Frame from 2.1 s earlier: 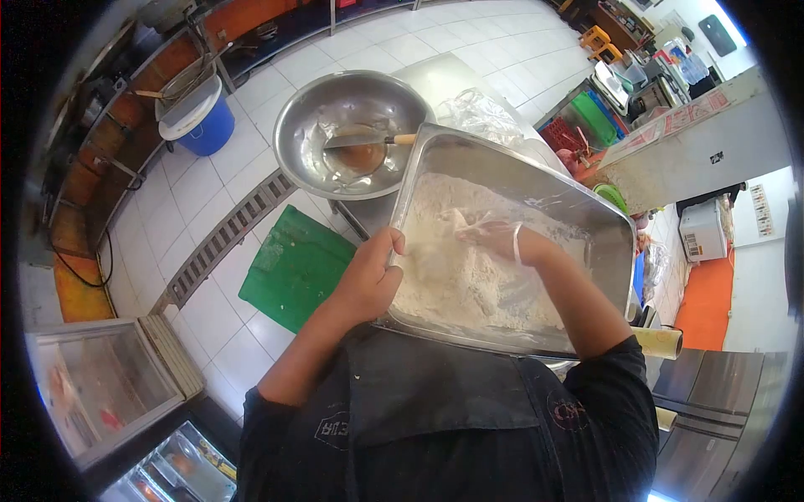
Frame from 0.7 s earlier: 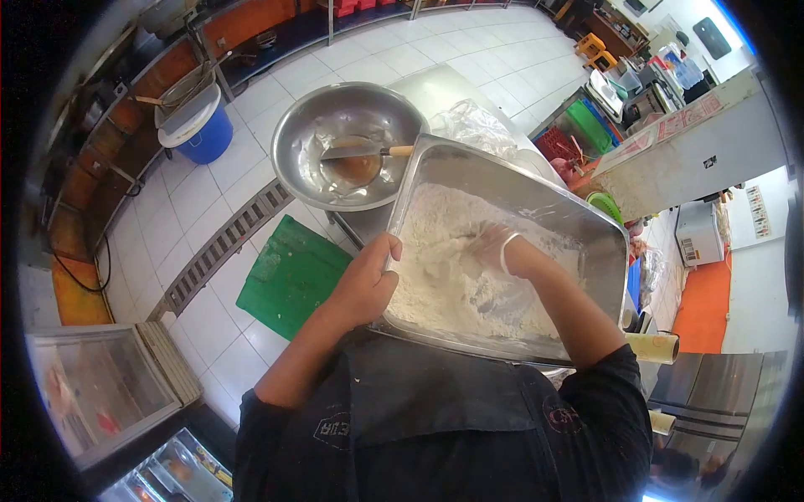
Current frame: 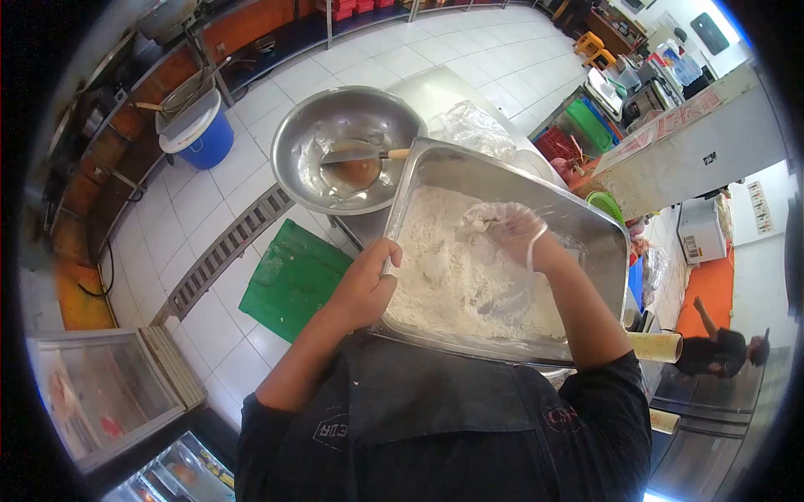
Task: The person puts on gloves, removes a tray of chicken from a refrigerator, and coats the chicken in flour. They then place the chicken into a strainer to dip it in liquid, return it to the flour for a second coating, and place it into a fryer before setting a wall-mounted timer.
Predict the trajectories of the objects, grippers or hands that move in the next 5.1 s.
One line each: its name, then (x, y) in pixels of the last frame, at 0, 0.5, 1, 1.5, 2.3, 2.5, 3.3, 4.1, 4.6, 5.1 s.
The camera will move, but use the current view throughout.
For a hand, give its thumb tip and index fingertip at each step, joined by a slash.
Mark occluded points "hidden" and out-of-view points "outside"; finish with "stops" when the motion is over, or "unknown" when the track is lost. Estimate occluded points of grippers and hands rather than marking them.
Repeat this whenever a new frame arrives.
rectangular steel flour tray: (500, 257) (518, 269) (529, 273) (522, 267) (519, 259) (516, 257) (513, 259) (516, 260) (526, 271) (519, 266)
floured chicken pieces: (484, 220) (607, 220) (635, 234) (616, 232) hidden hidden hidden hidden hidden hidden
floured chicken pieces: hidden hidden hidden hidden hidden hidden hidden (499, 239) (628, 215) (611, 233)
right hand: (480, 228)/(473, 223) (625, 213)/(616, 205) (628, 240)/(632, 228) (634, 205)/(632, 205) (437, 288)/(416, 264) (441, 263)/(438, 259) (418, 306)/(412, 275) (499, 247)/(491, 243) (619, 215)/(624, 207) (635, 211)/(633, 213)

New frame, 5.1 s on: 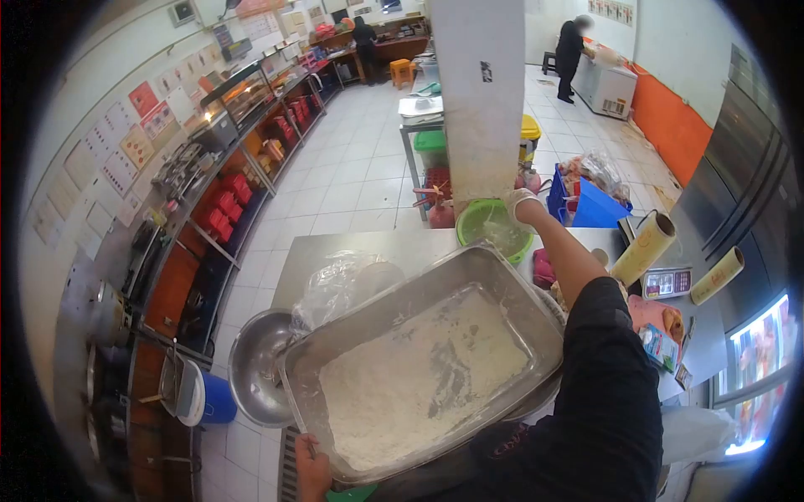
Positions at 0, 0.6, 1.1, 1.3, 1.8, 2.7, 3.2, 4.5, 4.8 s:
rectangular steel flour tray: (422, 364) (425, 364) (424, 365) (425, 364) (423, 365) (409, 387) (390, 384) (365, 397) (356, 402)
green plastic strainer: (492, 231) (496, 228) (497, 218) (502, 208) (510, 190) (339, 356) (326, 321) (343, 350) (343, 350)
floured chicken pieces: hidden hidden (495, 225) (499, 221) (511, 202) (380, 360) (365, 429) stops
right hand: (496, 193)/(502, 193) (513, 242)/(510, 252) (517, 248)/(520, 244) (522, 243)/(524, 241) (531, 229)/(532, 223) (433, 358)/(420, 352) (434, 301)/(418, 284) (420, 421)/(403, 430) (395, 456)/(392, 456)

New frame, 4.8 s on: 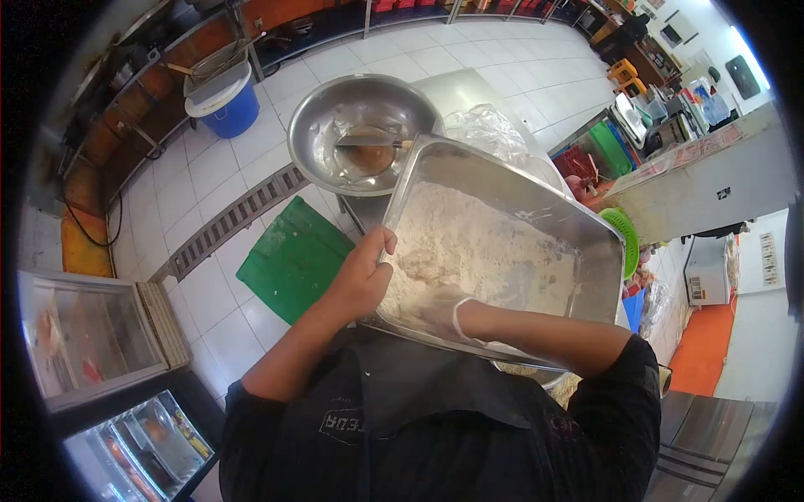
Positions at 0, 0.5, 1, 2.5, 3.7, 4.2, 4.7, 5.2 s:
floured chicken pieces: (430, 269) hidden hidden hidden hidden hidden (449, 223) hidden
right hand: (427, 323)/(417, 318) (428, 303)/(419, 283) (425, 281)/(416, 252) (464, 231)/(465, 231) (423, 252)/(413, 257) (442, 252)/(442, 255) (453, 254)/(441, 243) (420, 309)/(418, 313)

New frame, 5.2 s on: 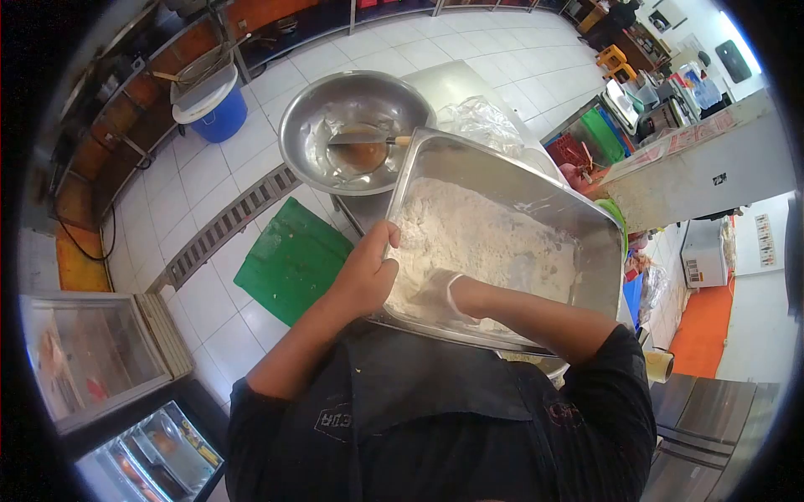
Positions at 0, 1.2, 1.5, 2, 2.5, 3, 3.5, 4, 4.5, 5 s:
right hand: (423, 306)/(421, 310) (475, 244)/(464, 229) (435, 286)/(427, 279) (430, 263)/(428, 268) (418, 290)/(415, 296) (452, 247)/(450, 239) (418, 261)/(408, 260) (467, 263)/(451, 251) (455, 314)/(453, 304) (457, 277)/(454, 264)

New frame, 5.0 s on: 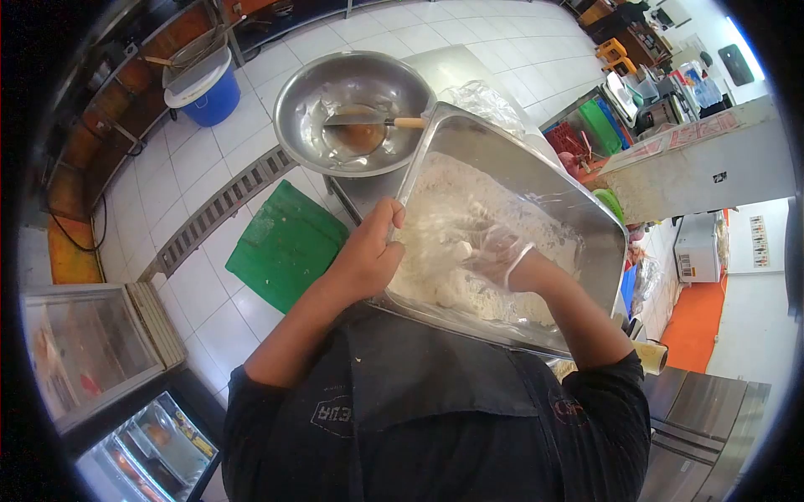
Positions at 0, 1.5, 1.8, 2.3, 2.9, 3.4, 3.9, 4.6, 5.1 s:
rectangular steel flour tray: (502, 235) (503, 234) (504, 233) (512, 234) (515, 246) (526, 240) (526, 240) (526, 240) (514, 245)
floured chicken pieces: (460, 252) hidden (468, 192) hidden hidden hidden hidden hidden hidden
left hand: (390, 245)/(394, 225) (392, 244)/(395, 223) (393, 244)/(397, 224) (394, 238)/(402, 212) (407, 233)/(414, 209) (534, 277)/(522, 266) (537, 250)/(524, 244) (508, 268)/(502, 254) (414, 221)/(391, 200)
right hand: (462, 263)/(458, 249) (459, 264)/(444, 248) (465, 214)/(462, 209) (514, 250)/(524, 210) (519, 269)/(553, 227) (523, 204)/(536, 187) (544, 200)/(538, 188) (569, 190)/(545, 170) (622, 292)/(624, 292)

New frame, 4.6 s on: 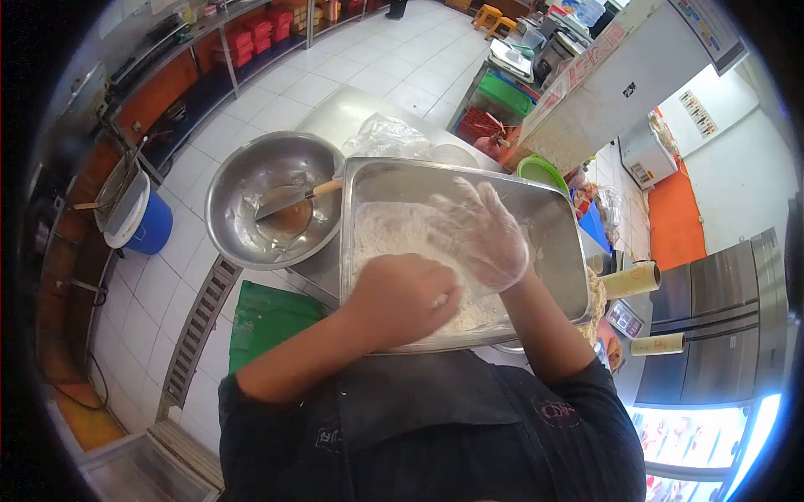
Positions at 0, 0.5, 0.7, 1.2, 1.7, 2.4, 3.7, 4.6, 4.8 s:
rectangular steel flour tray: (462, 254) (460, 261) (462, 260) (480, 286) (499, 397) (520, 383) (465, 395) (450, 362) (452, 369)
floured chicken pieces: hidden hidden hidden hidden hidden hidden hidden (431, 408) (409, 398)
left hand: (453, 296)/(442, 287) (362, 286)/(336, 276) (358, 286)/(340, 281) (363, 377)/(348, 373) outside outside (263, 500)/outside (334, 396)/(289, 442) (341, 397)/(296, 437)
right hand: (481, 196)/(455, 185) (581, 245)/(584, 243) (576, 258)/(584, 266) (624, 255)/(624, 258) (635, 244)/(632, 248) (562, 196)/(558, 185) (567, 217)/(564, 200) (453, 400)/(442, 400) (428, 393)/(416, 391)

